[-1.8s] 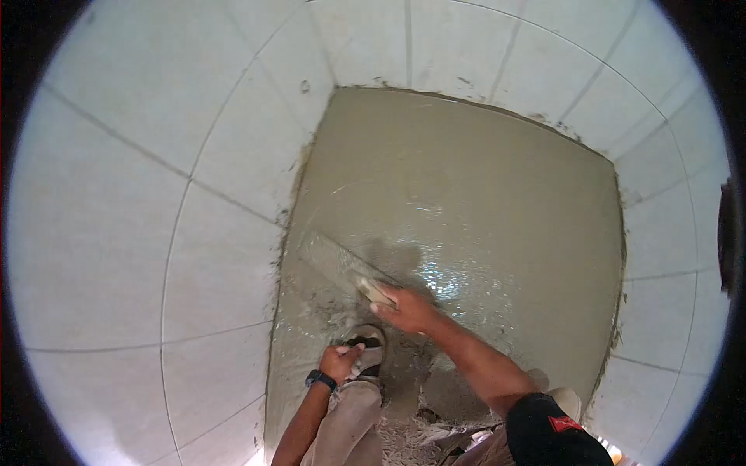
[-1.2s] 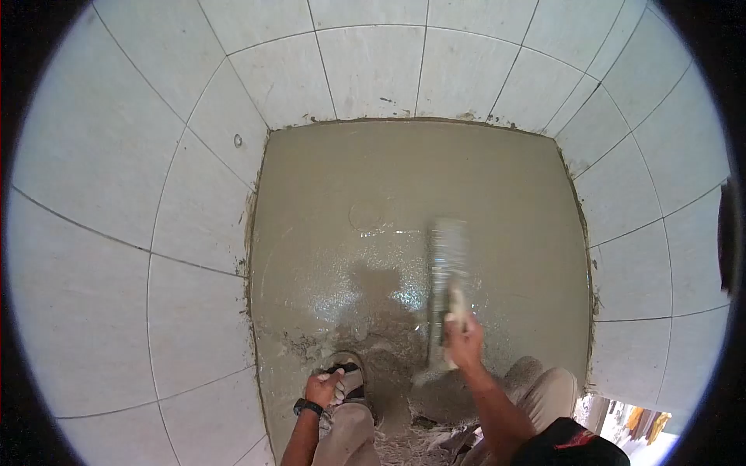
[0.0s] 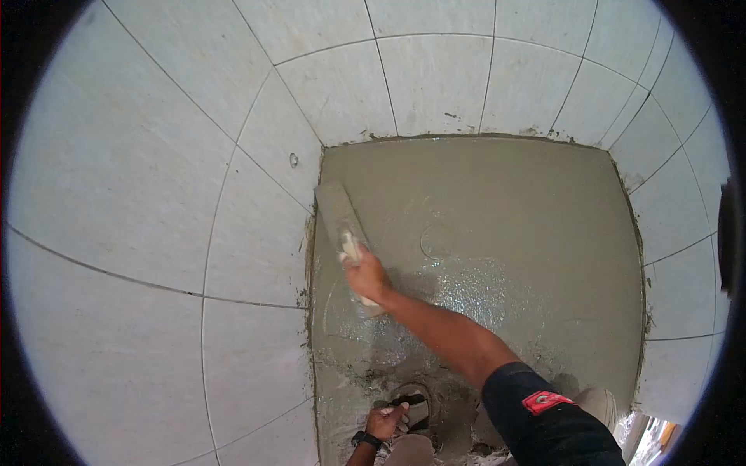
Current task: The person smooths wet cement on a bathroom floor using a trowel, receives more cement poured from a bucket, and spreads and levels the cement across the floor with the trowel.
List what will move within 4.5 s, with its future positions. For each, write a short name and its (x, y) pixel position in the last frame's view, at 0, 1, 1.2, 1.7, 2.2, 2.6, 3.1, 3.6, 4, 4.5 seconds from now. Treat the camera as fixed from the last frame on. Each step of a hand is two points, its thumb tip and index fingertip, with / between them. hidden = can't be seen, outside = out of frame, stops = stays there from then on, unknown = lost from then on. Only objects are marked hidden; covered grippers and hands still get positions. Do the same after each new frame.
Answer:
steel finishing trowel: (349, 245) (523, 199) (565, 208) (629, 258) (615, 294) (633, 266) (559, 324) (603, 377) (596, 421) outside
left hand: (405, 404)/(400, 420) (401, 403)/(391, 420) (405, 402)/(401, 418) (405, 403)/(395, 419) (401, 404)/(397, 418) (398, 405)/(388, 420) (401, 426)/(399, 434) (446, 453)/(440, 453) outside outside
right hand: (343, 254)/(354, 243) (523, 202)/(524, 199) (563, 203)/(563, 202) (634, 254)/(630, 257) (628, 304)/(622, 306) (640, 269)/(637, 271) (571, 334)/(567, 327) (603, 400)/(608, 388) (599, 446)/(609, 426) outside

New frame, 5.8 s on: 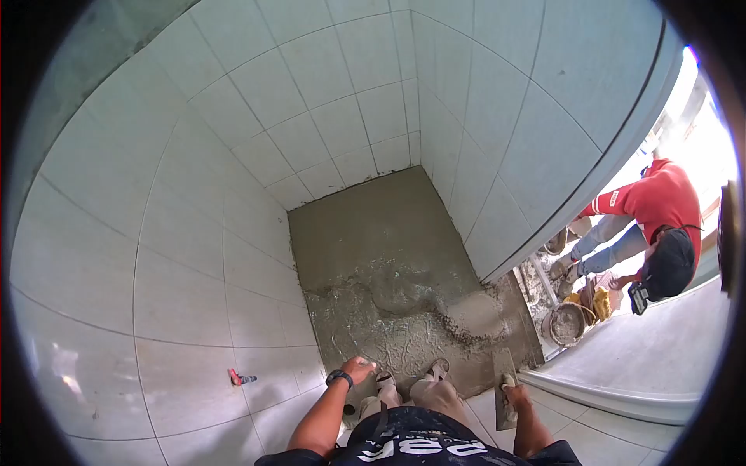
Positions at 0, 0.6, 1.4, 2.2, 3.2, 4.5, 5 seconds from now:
steel finishing trowel: (506, 388) (491, 391) (343, 384) (314, 384) (340, 390) (362, 369) (419, 390)
left hand: (376, 366)/(366, 366) (332, 403)/(330, 412) (328, 414)/(326, 415) (248, 376)/(235, 367) (246, 365)/(241, 357) (247, 357)/(239, 350) (253, 359)/(244, 351)
right hand: (503, 388)/(505, 397) (488, 394)/(495, 398) (346, 397)/(359, 386) (318, 398)/(328, 392) (339, 406)/(355, 397) (360, 382)/(377, 375) (414, 396)/(428, 392)

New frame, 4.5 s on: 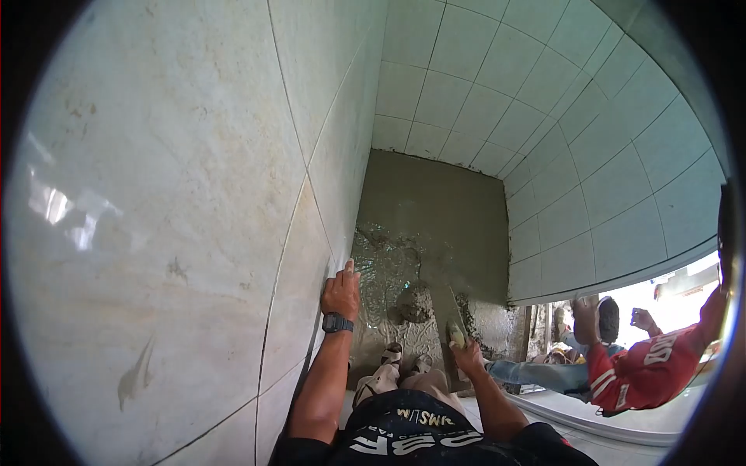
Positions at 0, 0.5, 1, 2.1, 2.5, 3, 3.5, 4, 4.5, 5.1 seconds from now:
steel finishing trowel: (453, 331) (480, 368) (493, 406) (472, 371) (463, 356) (453, 353) (444, 352) (445, 354) (440, 351) (438, 344)
left hand: (356, 275)/(350, 263) (354, 279)/(348, 266) (355, 284)/(348, 273) stops
right hand: (452, 343)/(462, 341) (478, 371)/(483, 373) (491, 405)/(493, 407) (469, 371)/(476, 374) (461, 362)/(466, 363) (450, 358)/(457, 360) (437, 359)/(442, 365) (439, 362)/(446, 363) (436, 356)/(445, 358) (436, 349)/(440, 352)

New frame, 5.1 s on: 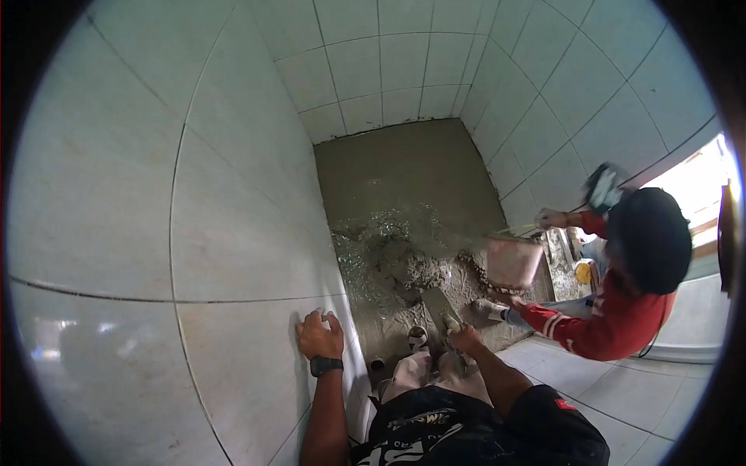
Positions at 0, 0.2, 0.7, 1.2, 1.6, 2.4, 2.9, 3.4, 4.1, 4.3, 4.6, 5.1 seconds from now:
steel finishing trowel: (450, 324) (451, 315) (450, 294) (450, 269) (440, 253) (412, 243) (420, 243) (422, 254) (396, 244) (400, 245) (405, 239) (424, 237)
left hand: (328, 316)/(321, 312) (329, 315)/(322, 312) (328, 316)/(320, 313) (321, 317)/(307, 317) (350, 316)/(329, 324) (399, 292)/(387, 284) (401, 297)/(390, 291) (397, 300)/(386, 294) (396, 299)/(386, 294) (403, 294)/(392, 287) stops
right hand: (449, 332)/(456, 330) (450, 325)/(456, 318) (453, 304)/(461, 301) (452, 273)/(460, 269) (450, 260)/(451, 251) (418, 245)/(424, 243) (423, 245)/(428, 242) (433, 262)/(436, 252) (403, 246)/(406, 240) (402, 247)/(406, 242) (408, 241)/(414, 239) (426, 241)/(431, 240)

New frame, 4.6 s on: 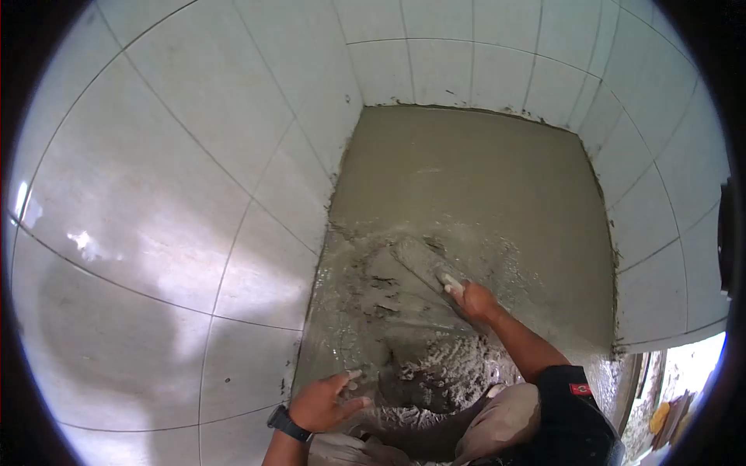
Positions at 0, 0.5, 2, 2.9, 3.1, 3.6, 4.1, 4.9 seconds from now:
steel finishing trowel: (444, 281) (481, 292) (533, 286) (506, 225) (537, 243) (441, 247) (441, 301) (381, 267)
left hand: (368, 405)/(355, 376) (370, 406)/(358, 376) (383, 398)/(371, 368) (383, 385)/(380, 361) (375, 390)/(374, 366) (366, 386)/(354, 366) (367, 394)/(354, 375) (366, 399)/(355, 373)
right hand: (447, 288)/(461, 289) (482, 300)/(492, 303) (543, 284)/(540, 284) (507, 226)/(514, 229) (542, 237)/(546, 244) (442, 241)/(452, 242) (463, 313)/(469, 299) (392, 278)/(390, 264)

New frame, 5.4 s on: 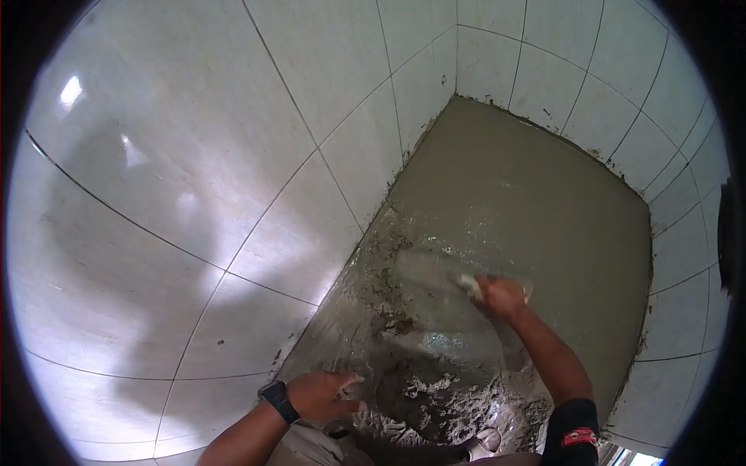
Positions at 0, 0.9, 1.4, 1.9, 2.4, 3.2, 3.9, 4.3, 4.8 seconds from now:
steel finishing trowel: (464, 281) (481, 215) (444, 247) (452, 215) (415, 287) (481, 186) (434, 258) (511, 252) (429, 294)
left hand: (362, 410)/(360, 381) (371, 463)/(352, 421) (313, 460)/(294, 424) (305, 458)/(286, 424) (302, 458)/(286, 422) (184, 283)/(145, 245) (175, 283)/(145, 249) (163, 289)/(139, 260) (394, 409)/(393, 395)
right hand: (471, 300)/(478, 282) (479, 209)/(490, 207) (445, 249)/(457, 240) (456, 213)/(465, 210) (425, 298)/(430, 288) (483, 181)/(493, 182) (440, 258)/(447, 246) (518, 249)/(524, 250) (431, 293)/(438, 293)

